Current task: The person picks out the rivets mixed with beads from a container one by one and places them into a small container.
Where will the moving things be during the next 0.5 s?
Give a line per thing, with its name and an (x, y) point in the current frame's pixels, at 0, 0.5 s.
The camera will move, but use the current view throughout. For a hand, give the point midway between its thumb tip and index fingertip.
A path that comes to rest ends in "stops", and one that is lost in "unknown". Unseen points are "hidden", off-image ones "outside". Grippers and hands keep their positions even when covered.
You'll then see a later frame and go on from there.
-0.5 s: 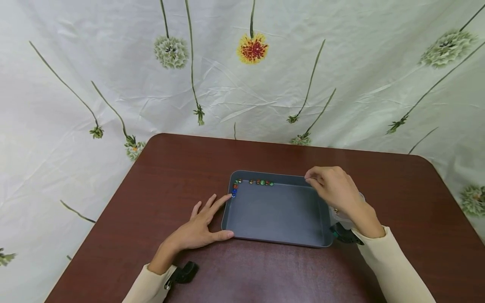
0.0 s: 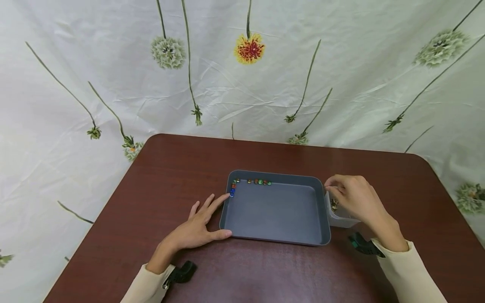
small metal rivet: (326, 188) (336, 196)
right hand: (315, 188) (327, 197)

